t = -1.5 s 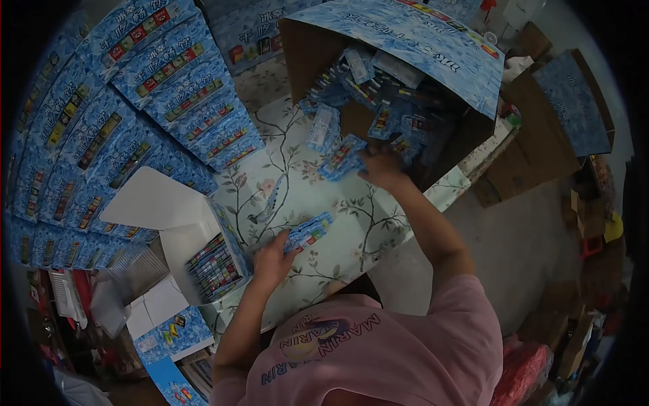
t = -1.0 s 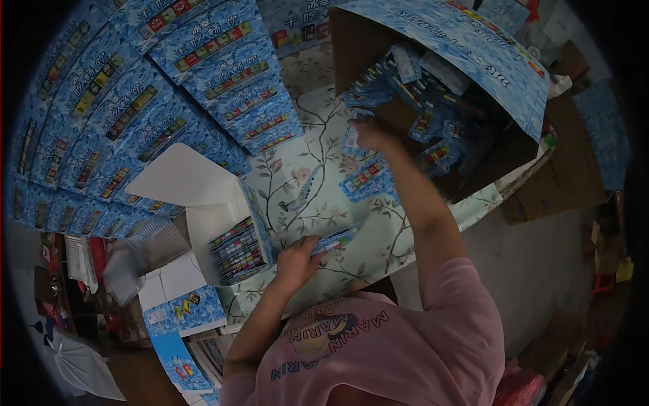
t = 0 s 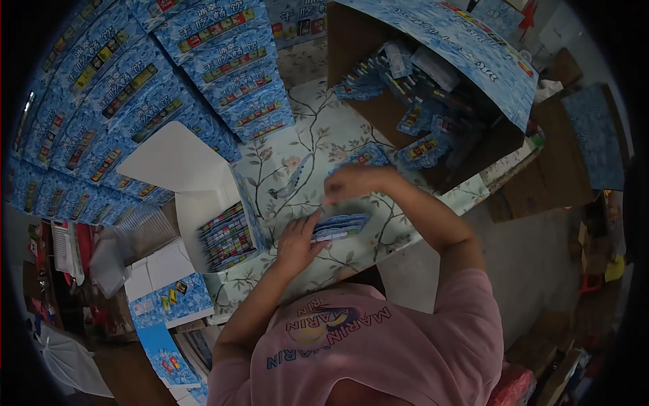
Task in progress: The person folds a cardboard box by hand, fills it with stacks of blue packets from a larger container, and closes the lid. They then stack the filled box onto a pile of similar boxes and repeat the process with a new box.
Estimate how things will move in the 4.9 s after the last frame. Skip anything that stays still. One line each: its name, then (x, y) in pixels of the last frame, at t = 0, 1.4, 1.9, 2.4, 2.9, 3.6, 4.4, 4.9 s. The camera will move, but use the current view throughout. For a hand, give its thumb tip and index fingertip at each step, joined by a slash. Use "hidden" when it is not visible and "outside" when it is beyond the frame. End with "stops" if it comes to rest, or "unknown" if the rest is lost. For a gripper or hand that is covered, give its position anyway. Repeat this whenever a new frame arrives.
blue printed cardboard display box: (216, 221) (216, 221) (216, 221) (216, 221) (216, 221) (216, 221) (248, 226) (247, 229)
stack of blue packets: (339, 226) (345, 219) (351, 217) (341, 225) (349, 215) (197, 198) (246, 206) (250, 202)
blue packet: (363, 159) (342, 147) hidden hidden hidden hidden hidden hidden
blue packet: (422, 151) (422, 151) (423, 151) (339, 200) hidden hidden hidden hidden
left hand: (322, 235)/(317, 210) (331, 244)/(329, 205) (335, 238)/(334, 201) (327, 248)/(312, 213) (348, 233)/(313, 192) (233, 228)/(220, 215) (214, 233)/(215, 226) (213, 232)/(203, 222)
right hand: (343, 213)/(341, 208) (364, 148)/(363, 140) (429, 158)/(437, 152) (358, 186)/(350, 181) (365, 233)/(364, 199) (209, 206)/(198, 174) (220, 207)/(237, 200) (224, 200)/(233, 191)

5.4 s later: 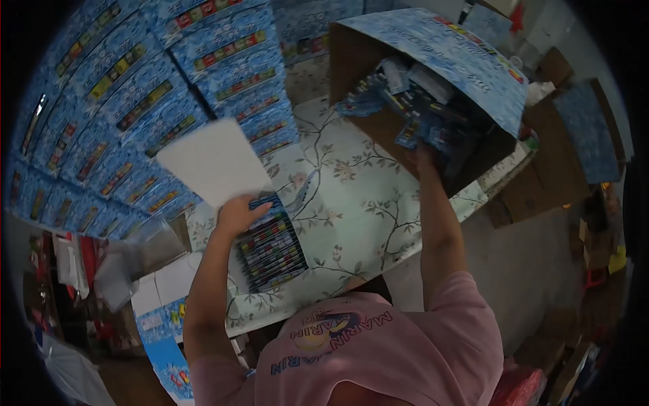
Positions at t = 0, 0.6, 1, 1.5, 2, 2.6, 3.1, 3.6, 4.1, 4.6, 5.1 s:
blue packet: (410, 134) (341, 160) (227, 199) hidden hidden hidden hidden hidden hidden hidden hidden
left hand: (269, 206)/(252, 200) (272, 208)/(257, 209) (258, 232)/(244, 216) (221, 214)/(225, 211) (248, 257)/(239, 245) (242, 268)/(245, 253) (268, 292)/(260, 268) (264, 296)/(257, 280) (264, 296)/(264, 284) (281, 286)/(245, 259) (255, 267)/(228, 242)
right hand: (416, 136)/(414, 137) (357, 173)/(356, 173) (258, 188)/(262, 183) (266, 198)/(274, 187) (280, 243)/(286, 215) (293, 252)/(279, 244) (294, 278)/(281, 262) (298, 282)/(286, 272) (300, 275)/(285, 274) (319, 247)/(313, 219) unknown

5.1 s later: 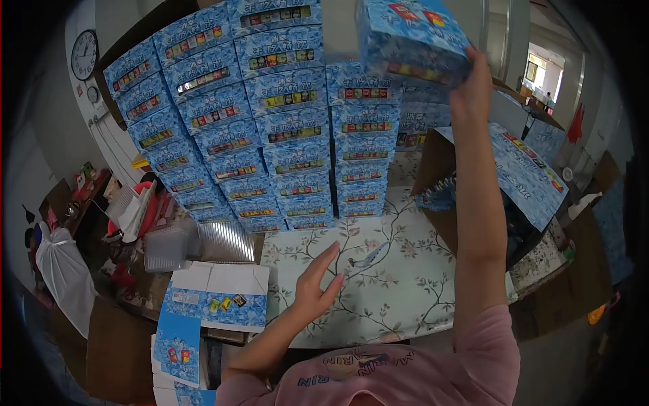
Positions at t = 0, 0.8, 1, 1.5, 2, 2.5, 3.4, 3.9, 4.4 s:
blue printed cardboard display box: (213, 303) (214, 307) (215, 308) (217, 308) (226, 287) (349, 289) (339, 270) (348, 267) (343, 273)
left hand: (341, 277)/(334, 249) (257, 309)/(248, 304) (191, 290)/(181, 289) (179, 295)/(170, 301) (192, 263)/(192, 266) (346, 303)/(352, 286) (364, 275)/(359, 278) (323, 233)/(328, 221) (315, 259)/(319, 250)
right hand: (470, 50)/(460, 41) (283, 279)/(283, 278) (259, 312)/(257, 295) (262, 317)/(258, 297) (248, 285)/(251, 279) (385, 306)/(384, 306) (382, 291)/(392, 269) (361, 290)/(359, 278) (348, 270)/(339, 255)

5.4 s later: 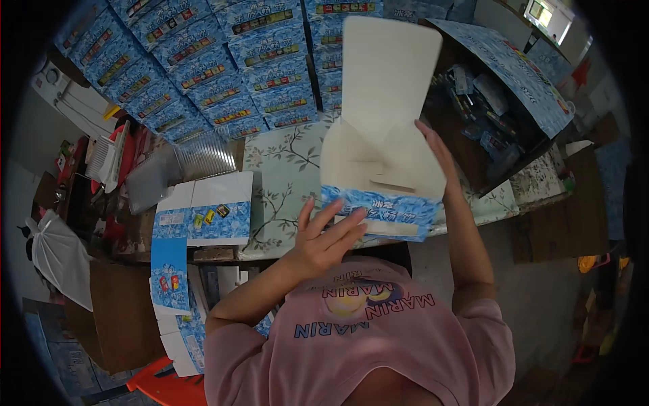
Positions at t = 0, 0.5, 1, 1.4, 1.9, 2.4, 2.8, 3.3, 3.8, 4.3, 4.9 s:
blue printed cardboard display box: (383, 178) (321, 167) (326, 173) (304, 155) (304, 155) (304, 155) (304, 155) (304, 155) (317, 159) (306, 149) (300, 161)
clear ribbed plastic tray: hidden (194, 152) (190, 140) (222, 139) (248, 156) (254, 153) (317, 107) (310, 136) (321, 174) (299, 166) (299, 166)
stack of clear ribbed plastic trays: (206, 155) (206, 155) (195, 147) (233, 151) (259, 164) (256, 159) (204, 175) (214, 149) stops
left hand: (346, 233)/(356, 224) (237, 155)/(232, 152) (215, 149)/(217, 153) (243, 167)/(246, 166) (274, 182)/(277, 182) (279, 174)/(278, 176) (176, 175)/(183, 173) (271, 159)/(256, 151) (287, 166)/(280, 156) (265, 147)/(259, 135) (273, 149)/(267, 135)
right hand: (426, 135)/(411, 127) (355, 135)/(354, 129) (361, 160)/(360, 151) (313, 153)/(308, 127) (282, 198)/(271, 159) (297, 156)/(286, 148) (347, 82)/(339, 79) (325, 113)/(314, 111) (328, 177)/(318, 172) (431, 110)/(427, 113) (443, 89)/(439, 95)

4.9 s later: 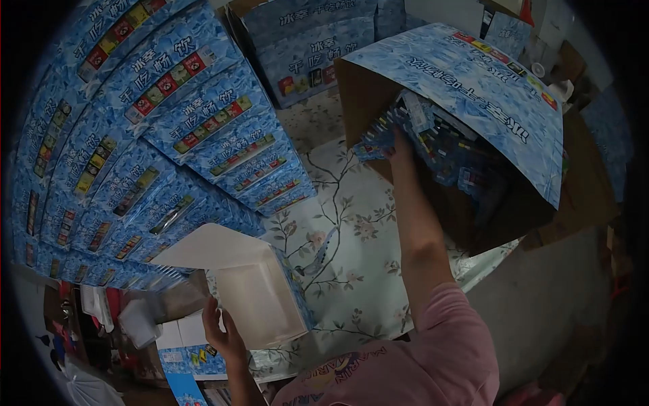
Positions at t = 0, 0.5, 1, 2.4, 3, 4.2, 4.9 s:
stack of blue packets: (383, 130) (385, 127) (385, 130) (362, 304) (359, 294) (265, 327) (266, 325)
left hand: (222, 313)/(210, 299) (234, 316)/(224, 301) (240, 312)/(232, 298) (356, 313)/(332, 279) (324, 335)/(302, 315) (232, 327)/(233, 312) (243, 323)/(242, 310)
right hand: (397, 126)/(394, 132) (398, 116)/(392, 118) (396, 122)/(395, 126) (382, 297)/(381, 278) (373, 307)/(377, 277) (251, 330)/(252, 314) (265, 328)/(254, 299)

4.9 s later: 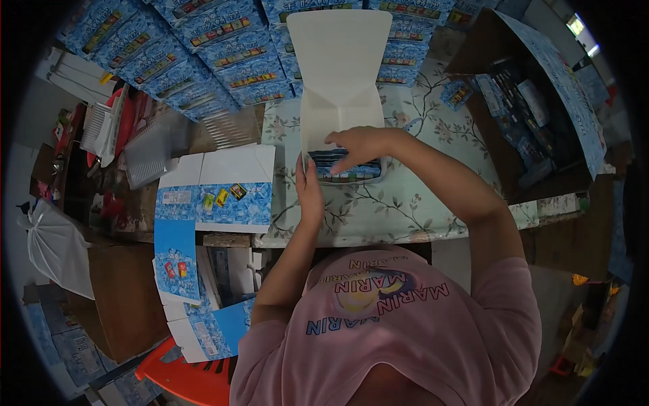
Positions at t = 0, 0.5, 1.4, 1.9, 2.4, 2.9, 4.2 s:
blue packet: (456, 93) (456, 93) (456, 93) (456, 93) (447, 100) (457, 140) (430, 203)
blue packet: hidden hidden hidden (489, 92) (414, 145) (417, 134) hidden
left hand: (308, 161)/(305, 153) (290, 160)/(284, 153) (404, 203)/(409, 183) (404, 203)/(409, 182) (404, 203)/(406, 178) (410, 151)/(413, 136) (418, 193)/(418, 169)
right hand: (337, 171)/(329, 141) (390, 118)/(389, 102) (526, 102)/(530, 100) (490, 95)/(493, 96) (447, 92)/(457, 82) (450, 162)/(463, 141) (447, 191)/(448, 190)

